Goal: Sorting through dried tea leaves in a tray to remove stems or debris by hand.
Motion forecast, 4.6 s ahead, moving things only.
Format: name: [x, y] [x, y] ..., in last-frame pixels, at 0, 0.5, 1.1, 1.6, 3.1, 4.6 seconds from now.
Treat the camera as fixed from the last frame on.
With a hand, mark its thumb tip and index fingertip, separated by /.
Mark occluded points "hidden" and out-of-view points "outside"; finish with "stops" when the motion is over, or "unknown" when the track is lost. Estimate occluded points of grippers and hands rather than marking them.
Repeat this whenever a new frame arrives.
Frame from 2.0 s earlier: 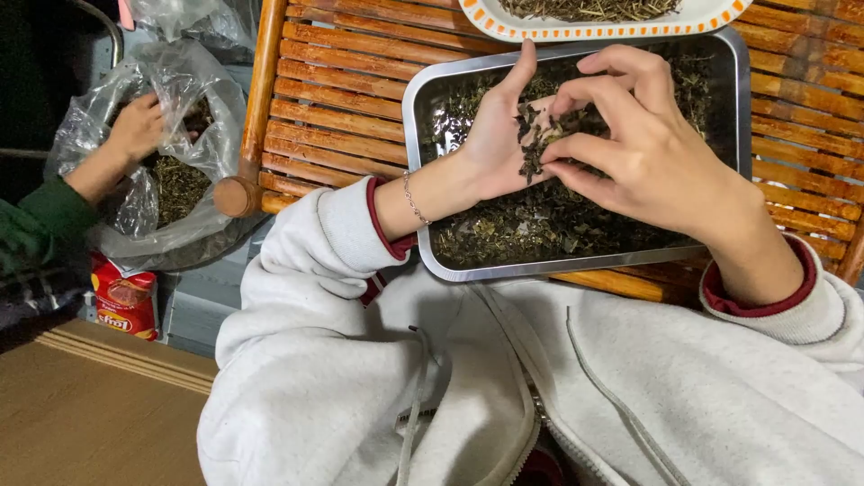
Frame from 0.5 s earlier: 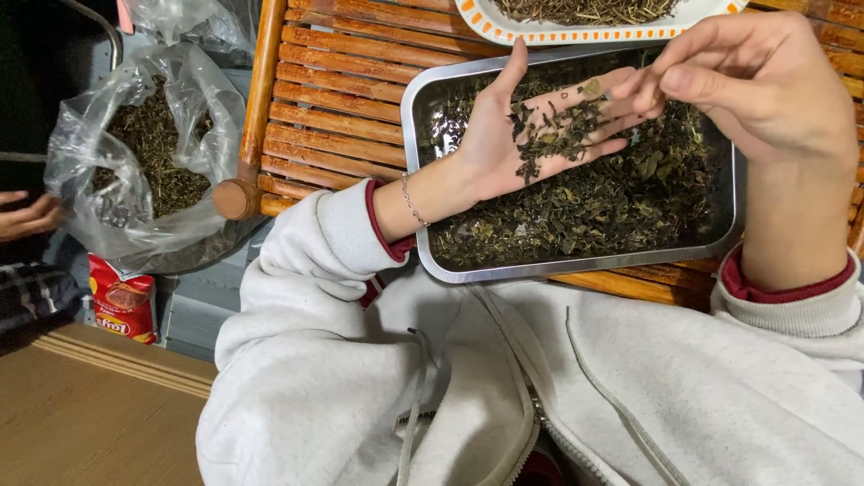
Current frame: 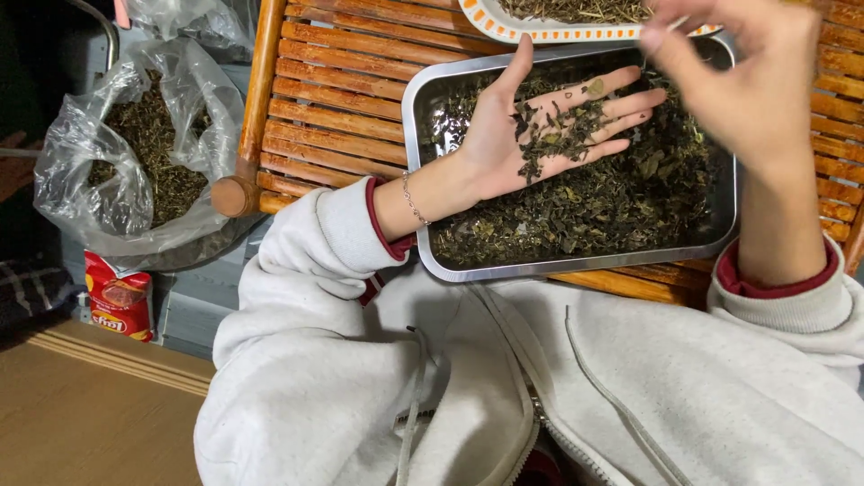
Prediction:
small clump of wet tea leaves: [559, 132] [545, 138] [536, 143] [534, 144] [562, 130] [558, 138]
left hand: [530, 34]/[637, 75] [533, 35]/[595, 106] [534, 37]/[556, 122] [535, 38]/[571, 120] [544, 32]/[645, 66] [539, 29]/[623, 102]
right hand: [645, 33]/[658, 20] [555, 120]/[572, 105] [534, 152]/[541, 127] [535, 137]/[546, 126] [602, 83]/[632, 77] [574, 131]/[590, 121]

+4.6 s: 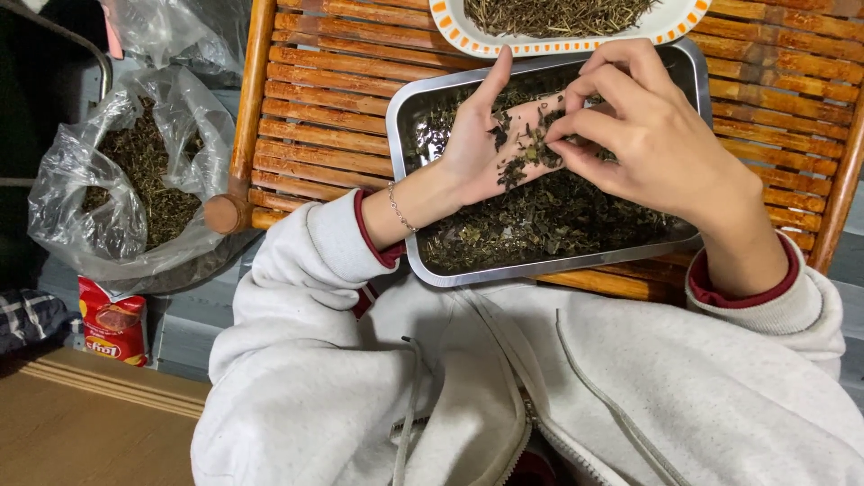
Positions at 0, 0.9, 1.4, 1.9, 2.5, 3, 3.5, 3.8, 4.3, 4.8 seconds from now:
small clump of wet tea leaves: [532, 146] [522, 157] [517, 157] [524, 141] [536, 127] [536, 129] [539, 131] [538, 139] stops
left hand: [508, 46]/[588, 109] [517, 40]/[594, 102] [518, 44]/[592, 108] [537, 51]/[582, 105] [567, 83]/[602, 63] [552, 69]/[598, 67] [538, 58]/[602, 50] [521, 42]/[601, 43] [524, 50]/[612, 70] [525, 51]/[610, 76]
right hand: [547, 138]/[561, 129] [550, 144]/[557, 141] [543, 153]/[557, 146] [546, 134]/[554, 127] [575, 103]/[581, 103] [595, 79]/[597, 77] [636, 24]/[639, 13] [546, 155]/[541, 110] [561, 127]/[562, 115] [559, 173]/[559, 141]

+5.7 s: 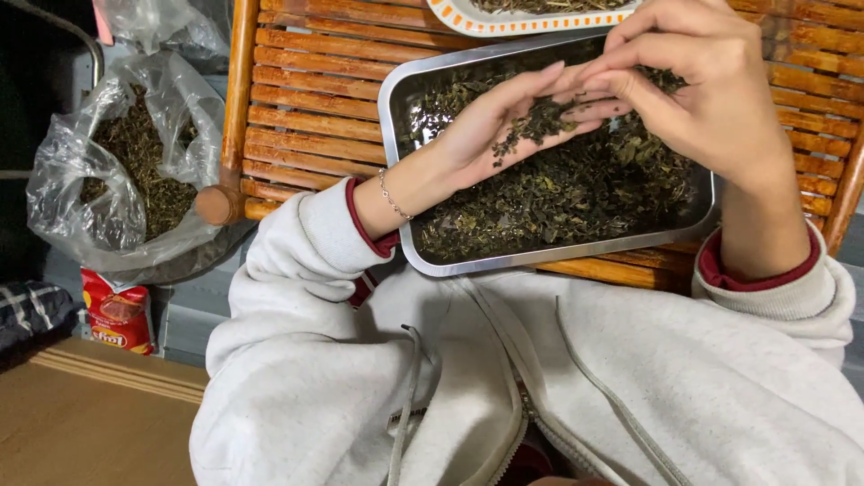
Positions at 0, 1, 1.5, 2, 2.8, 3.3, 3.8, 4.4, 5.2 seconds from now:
handful of wet tea leaves: hidden hidden hidden hidden hidden hidden [528, 141] [509, 141] [527, 142]
left hand: [560, 69]/[612, 71] [594, 108]/[594, 130] [594, 172]/[582, 177] [576, 143]/[605, 124] [590, 129]/[572, 132] [562, 86]/[579, 92] [547, 89]/[571, 103] [533, 87]/[547, 111] [554, 95]/[546, 118]
right hand: [593, 62]/[588, 71] [590, 89]/[614, 95] [615, 47]/[638, 68] [624, 89]/[641, 73] [587, 177]/[543, 124] [572, 182]/[551, 152] [551, 158]/[530, 126] [552, 163]/[541, 126] [561, 158]/[555, 133]

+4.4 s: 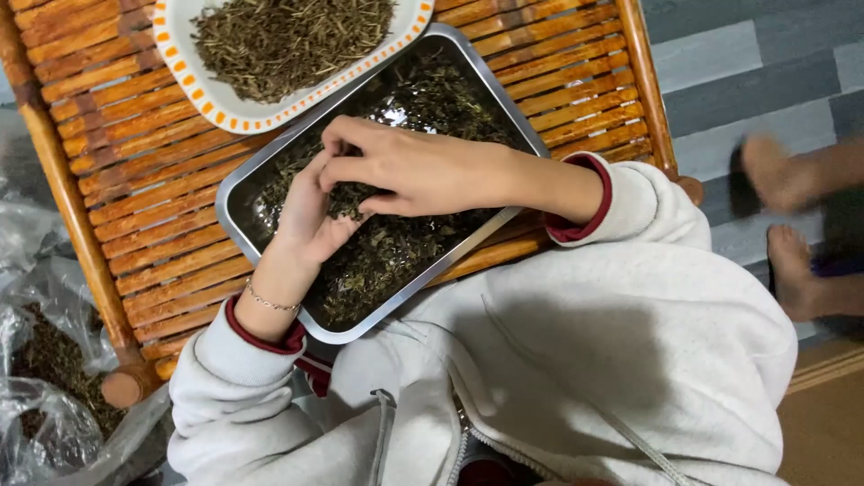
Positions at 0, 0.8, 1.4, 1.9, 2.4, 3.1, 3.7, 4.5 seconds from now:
left hand: [338, 147]/[362, 159] [346, 150]/[352, 170] [338, 155]/[359, 166] [344, 154]/[367, 164] [361, 147]/[401, 140] [346, 144]/[382, 157] [339, 142]/[378, 158] [364, 153]/[374, 167]
right hand: [366, 209]/[332, 187] [363, 205]/[345, 189] [358, 190]/[346, 193] [357, 180]/[350, 194] [359, 127]/[353, 121] [355, 154]/[351, 142] [357, 165]/[369, 152] [329, 192]/[326, 187]

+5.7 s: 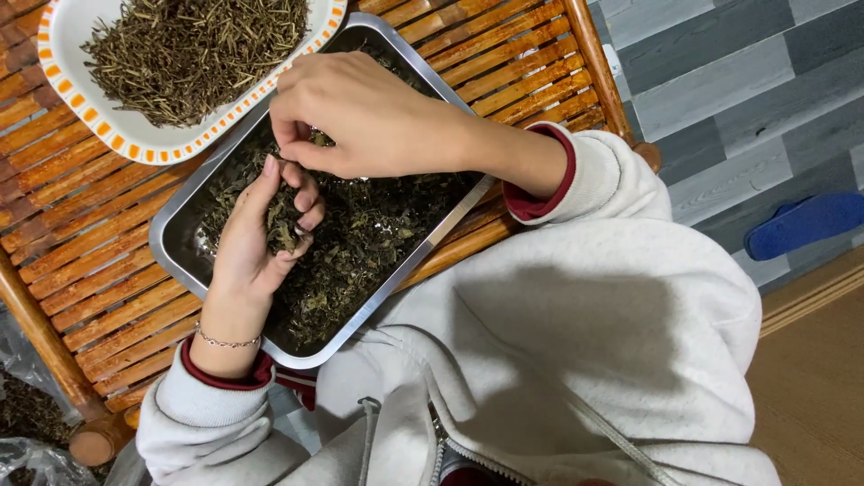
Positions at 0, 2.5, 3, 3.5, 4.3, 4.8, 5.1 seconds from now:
handful of wet tea leaves: [282, 219] [283, 208] [288, 202] [287, 199] [233, 191] [245, 185] [248, 187]
left hand: [274, 157]/[297, 179] [277, 152]/[309, 170] [287, 148]/[316, 166] [283, 146]/[312, 163] [195, 147]/[220, 152] [213, 144]/[239, 146] [215, 147]/[245, 135]

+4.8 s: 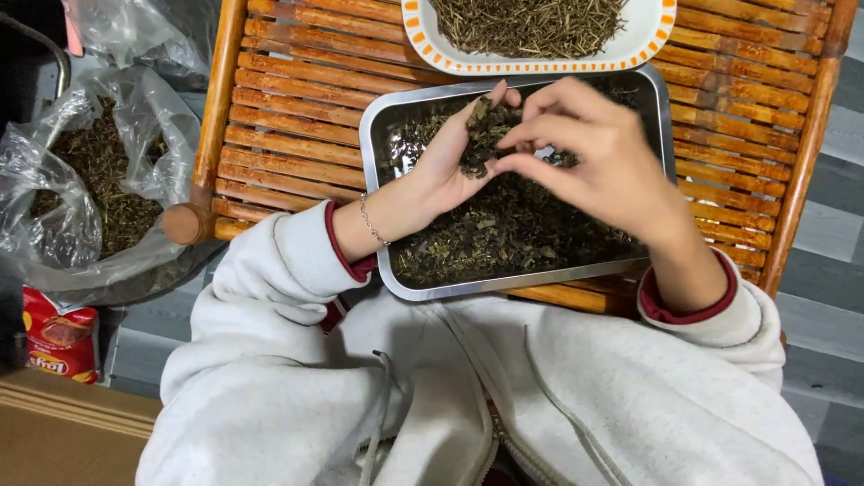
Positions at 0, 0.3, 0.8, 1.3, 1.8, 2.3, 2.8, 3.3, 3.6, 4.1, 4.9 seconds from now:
handful of wet tea leaves: [487, 132] [494, 136] [493, 135] [494, 136] [493, 139] [493, 140] [498, 139] [495, 152] [495, 161] [491, 157] [490, 154]
left hand: [497, 87]/[513, 102] [503, 91]/[531, 99] [506, 90]/[549, 86] [501, 91]/[541, 91] [503, 93]/[535, 98] [513, 98]/[542, 99] [524, 108]/[553, 99] [526, 109]/[546, 116] [532, 112]/[541, 126] [525, 115]/[534, 125] [515, 115]/[527, 124]
right hand: [505, 157]/[506, 137] [541, 131]/[537, 119] [525, 150]/[525, 134] [523, 151]/[526, 135] [521, 149]/[522, 135] [532, 148]/[534, 133] [559, 118]/[558, 107] [553, 129]/[558, 124] [551, 135]/[561, 127] [560, 126]/[556, 129] [574, 128]/[574, 111]

